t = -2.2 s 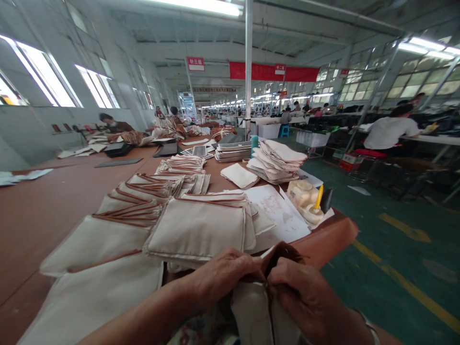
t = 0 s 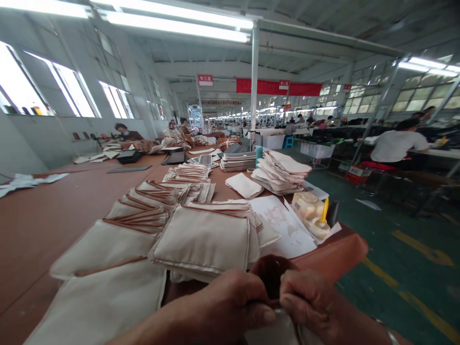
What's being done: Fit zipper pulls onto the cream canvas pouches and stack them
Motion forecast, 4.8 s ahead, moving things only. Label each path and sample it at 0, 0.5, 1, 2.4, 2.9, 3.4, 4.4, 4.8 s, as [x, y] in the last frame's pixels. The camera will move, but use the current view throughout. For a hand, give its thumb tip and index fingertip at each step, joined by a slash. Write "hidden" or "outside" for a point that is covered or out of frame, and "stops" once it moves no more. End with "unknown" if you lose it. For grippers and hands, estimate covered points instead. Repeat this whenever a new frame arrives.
cream canvas pouch with brown zipper: [275, 321] [254, 268] [241, 174] [245, 180] stops
cream canvas pouch with brown zipper: [203, 240] [203, 240] [196, 243] hidden [229, 328] [242, 326] [255, 312] [248, 318]
cream canvas pouch with brown zipper: hidden hidden hidden [199, 261] [198, 246] stops
left hand: [278, 317]/[252, 318] [237, 250]/[242, 237] [228, 221]/[229, 214] unknown
right hand: [280, 294]/[294, 313] [259, 254]/[251, 261] [263, 167]/[264, 167] [232, 226]/[232, 219] [258, 220]/[240, 219] [258, 291]/[259, 294] [254, 273]/[258, 293] [253, 287]/[259, 298]

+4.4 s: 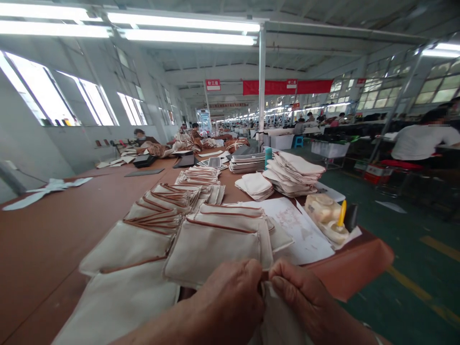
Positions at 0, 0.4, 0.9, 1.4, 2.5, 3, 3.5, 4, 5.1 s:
cream canvas pouch with brown zipper: [273, 318] [267, 324] [270, 320] [273, 326] [276, 321] [276, 330] [279, 331] [271, 328] [281, 329]
left hand: [251, 295]/[255, 301] [249, 304]/[253, 307] [257, 284]/[258, 301] [259, 281]/[263, 289] [271, 285]/[271, 286] [276, 293]/[269, 298] [271, 298]/[278, 308] [277, 288]/[275, 304] [282, 300]/[277, 306]
right hand: [272, 278]/[277, 299] [272, 293]/[277, 304] [275, 284]/[276, 299] [270, 296]/[266, 296] [275, 293]/[276, 295] [281, 293]/[283, 303] [279, 299]/[284, 298] [289, 305]/[278, 308] [299, 292]/[290, 293]

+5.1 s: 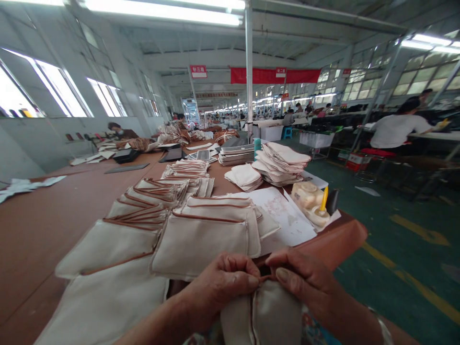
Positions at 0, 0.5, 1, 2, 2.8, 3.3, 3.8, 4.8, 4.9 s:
cream canvas pouch with brown zipper: [260, 312] [258, 318] [260, 327] [269, 331] [266, 328] [306, 306] [271, 327] [271, 305] [272, 306]
left hand: [261, 285]/[257, 291] [263, 291]/[258, 299] [267, 311]/[264, 314] [258, 307]/[258, 306] [257, 300]/[258, 305] [252, 303]/[237, 301] [269, 305]/[246, 306] [275, 296]/[264, 294] [271, 294]/[262, 295]
right hand: [278, 276]/[270, 278] [277, 293]/[265, 289] [290, 308]/[280, 322] [270, 297]/[276, 313] [273, 301]/[276, 308] [333, 256]/[339, 270] [293, 327]/[299, 321] [278, 271]/[278, 283] [277, 273]/[274, 282]

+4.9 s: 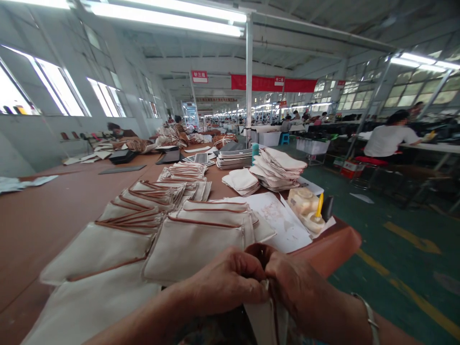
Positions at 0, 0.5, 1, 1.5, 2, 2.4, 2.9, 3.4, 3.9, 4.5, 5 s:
cream canvas pouch with brown zipper: [266, 314] [260, 310] [261, 313] [255, 311] [254, 316] [256, 322] [252, 320] [254, 320] [250, 320] [261, 316] [269, 317]
left hand: [265, 302]/[257, 303] [258, 298]/[267, 295] [264, 306]/[260, 309] [255, 302]/[260, 301] [254, 310]/[254, 310] [260, 318]/[259, 320] [259, 310]/[258, 309] [257, 312]/[263, 314] [252, 309]/[258, 310] [261, 312]/[256, 314] [266, 300]/[260, 295]
right hand: [272, 280]/[269, 290] [279, 285]/[266, 281] [280, 272]/[276, 284] [276, 287]/[265, 284] [276, 291]/[273, 305] [275, 280]/[269, 289] [275, 288]/[266, 294] [284, 284]/[278, 291] [275, 295]/[269, 302] [273, 283]/[275, 293] [266, 277]/[274, 291]

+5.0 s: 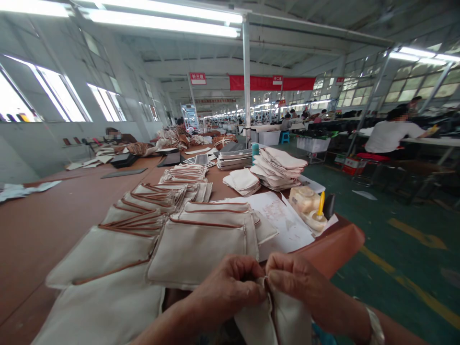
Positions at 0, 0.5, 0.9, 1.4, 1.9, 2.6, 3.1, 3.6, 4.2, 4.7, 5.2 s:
cream canvas pouch with brown zipper: [272, 316] [273, 323] [270, 331] [262, 340] [276, 339] [276, 332] [267, 274] [239, 159] [243, 175] stops
cream canvas pouch with brown zipper: [198, 251] [198, 251] [198, 251] [198, 251] [198, 251] [198, 251] [198, 251] [191, 251] [194, 260] [162, 283] [245, 300]
cream canvas pouch with brown zipper: [212, 218] [212, 218] [212, 218] [212, 218] [212, 218] [212, 218] [212, 218] [212, 218] [212, 219] [221, 236] [208, 240]
left hand: [269, 299]/[263, 295] [277, 295]/[264, 299] [267, 308]/[263, 312] [277, 306]/[268, 319] [279, 306]/[264, 324] [279, 306]/[265, 313] [228, 276]/[236, 263] [211, 228]/[211, 219] [226, 236]/[227, 241] [196, 248]/[196, 243] [255, 292]/[251, 279]
right hand: [268, 276]/[276, 290] [270, 285]/[273, 291] [276, 294]/[272, 302] [292, 326]/[284, 332] [277, 303]/[290, 322] [286, 292]/[299, 312] [268, 255]/[261, 262] [260, 158]/[261, 158] [230, 212]/[228, 214] [226, 218]/[224, 214] [261, 266]/[254, 261]

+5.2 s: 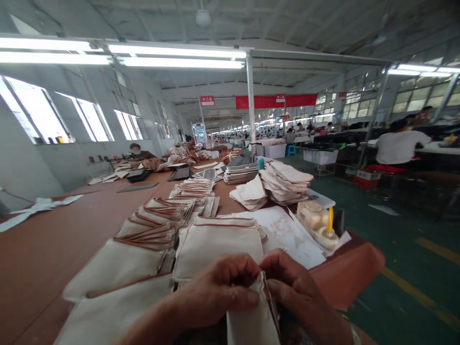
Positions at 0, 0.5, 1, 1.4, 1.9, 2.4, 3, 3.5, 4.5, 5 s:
cream canvas pouch with brown zipper: [252, 316] [254, 332] [258, 331] [271, 341] [262, 341] outside outside outside outside outside
left hand: [260, 303]/[257, 292] [256, 300]/[256, 312] [257, 294]/[260, 310] [272, 326]/[264, 321] [256, 301]/[251, 319] [274, 326]/[268, 326] [265, 325]/[266, 328] [263, 339]/[265, 338] [262, 333]/[262, 340] [260, 325]/[264, 336]
right hand: [266, 280]/[260, 276] [271, 303]/[263, 308] [278, 297]/[267, 302] [277, 303]/[278, 310] [270, 300]/[270, 314] [273, 297]/[272, 310] [280, 312]/[271, 325] [281, 310]/[280, 321] [263, 326]/[271, 329] [271, 320]/[271, 325]

